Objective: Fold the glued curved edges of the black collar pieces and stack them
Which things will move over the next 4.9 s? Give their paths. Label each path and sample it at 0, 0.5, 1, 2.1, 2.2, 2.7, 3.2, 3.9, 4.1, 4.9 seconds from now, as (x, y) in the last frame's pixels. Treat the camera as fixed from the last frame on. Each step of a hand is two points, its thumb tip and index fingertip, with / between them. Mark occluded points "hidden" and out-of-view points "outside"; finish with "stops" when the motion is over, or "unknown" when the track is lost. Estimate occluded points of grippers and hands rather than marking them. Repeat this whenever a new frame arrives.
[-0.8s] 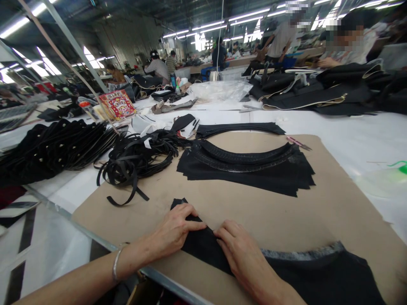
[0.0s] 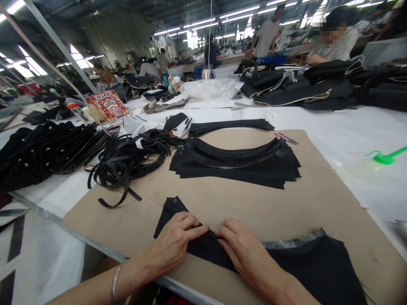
black curved collar piece: (251, 261) (252, 262) (250, 262) (249, 266) (248, 265) (248, 265) (249, 264) (246, 269) (249, 270) (239, 262)
left hand: (193, 233)/(210, 229) (194, 237)/(213, 233) (202, 247)/(222, 238) (223, 258)/(243, 249) (224, 257)/(243, 249) (232, 261)/(254, 253) (239, 265)/(260, 255) (239, 269)/(260, 257) (240, 269)/(259, 256) (253, 259)/(273, 264)
right hand: (222, 239)/(216, 243) (229, 244)/(221, 247) (235, 247)/(227, 251) (263, 258)/(259, 266) (265, 260)/(260, 265) (272, 261)/(268, 266) (281, 266)/(268, 264) (267, 264)/(259, 268) (276, 268)/(259, 265) (287, 270)/(282, 258)

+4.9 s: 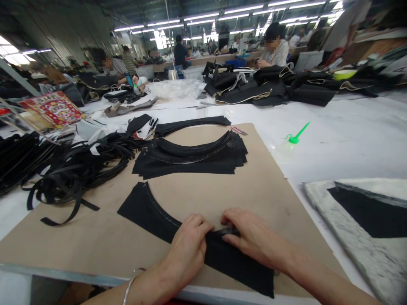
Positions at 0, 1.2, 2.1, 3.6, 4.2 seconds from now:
left hand: (202, 236)/(218, 235) (215, 242)/(228, 233) (216, 246)/(232, 235) (230, 245)/(245, 237) (234, 247)/(250, 237)
right hand: (228, 236)/(224, 228) (241, 238)/(236, 244) (248, 242)/(241, 244) (261, 240)/(255, 239) (265, 242)/(259, 244)

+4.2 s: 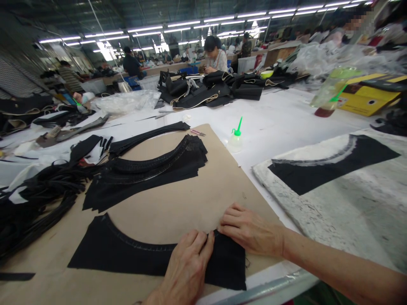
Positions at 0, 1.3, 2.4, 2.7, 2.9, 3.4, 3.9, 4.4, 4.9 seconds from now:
left hand: (202, 250)/(215, 233) (208, 245)/(224, 226) (211, 246)/(225, 225) (211, 243)/(229, 221) (214, 241)/(231, 219) (216, 243)/(231, 219) (209, 244)/(224, 225) (215, 246)/(225, 228) (212, 259)/(221, 236)
right hand: (226, 233)/(223, 237) (237, 228)/(226, 228) (247, 228)/(232, 218) (246, 233)/(237, 229) (248, 234)/(236, 225) (248, 234)/(238, 227) (248, 234)/(238, 228) (243, 237)/(220, 226) (243, 237)/(221, 227)

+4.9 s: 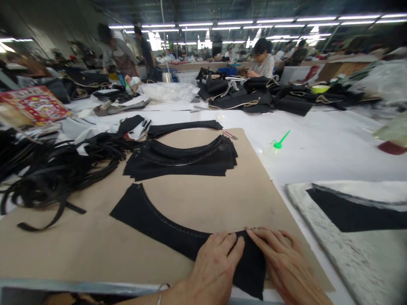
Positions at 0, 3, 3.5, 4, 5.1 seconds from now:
black curved collar piece: (184, 242) (176, 244) (177, 213) (178, 172) hidden
left hand: (233, 258)/(245, 240) (130, 200)/(127, 195) (129, 182)/(132, 176) (136, 162)/(136, 158) (179, 168)/(182, 154)
right hand: (267, 250)/(245, 232) (211, 239)/(208, 230) unknown

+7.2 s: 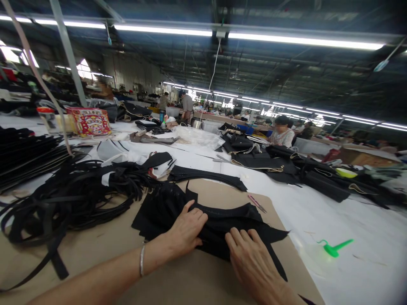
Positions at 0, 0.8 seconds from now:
left hand: (201, 239)/(207, 226) (167, 225)/(189, 217)
right hand: (239, 252)/(228, 245) (247, 250)/(237, 244)

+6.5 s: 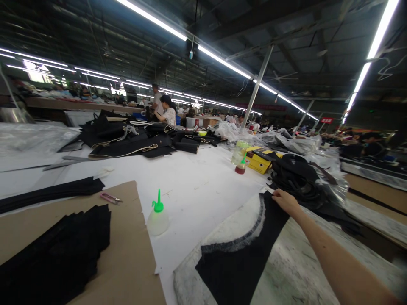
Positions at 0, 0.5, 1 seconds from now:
black curved collar piece: (249, 252) (248, 264) hidden
right hand: (270, 193)/(273, 190) (264, 208)/(260, 207) unknown

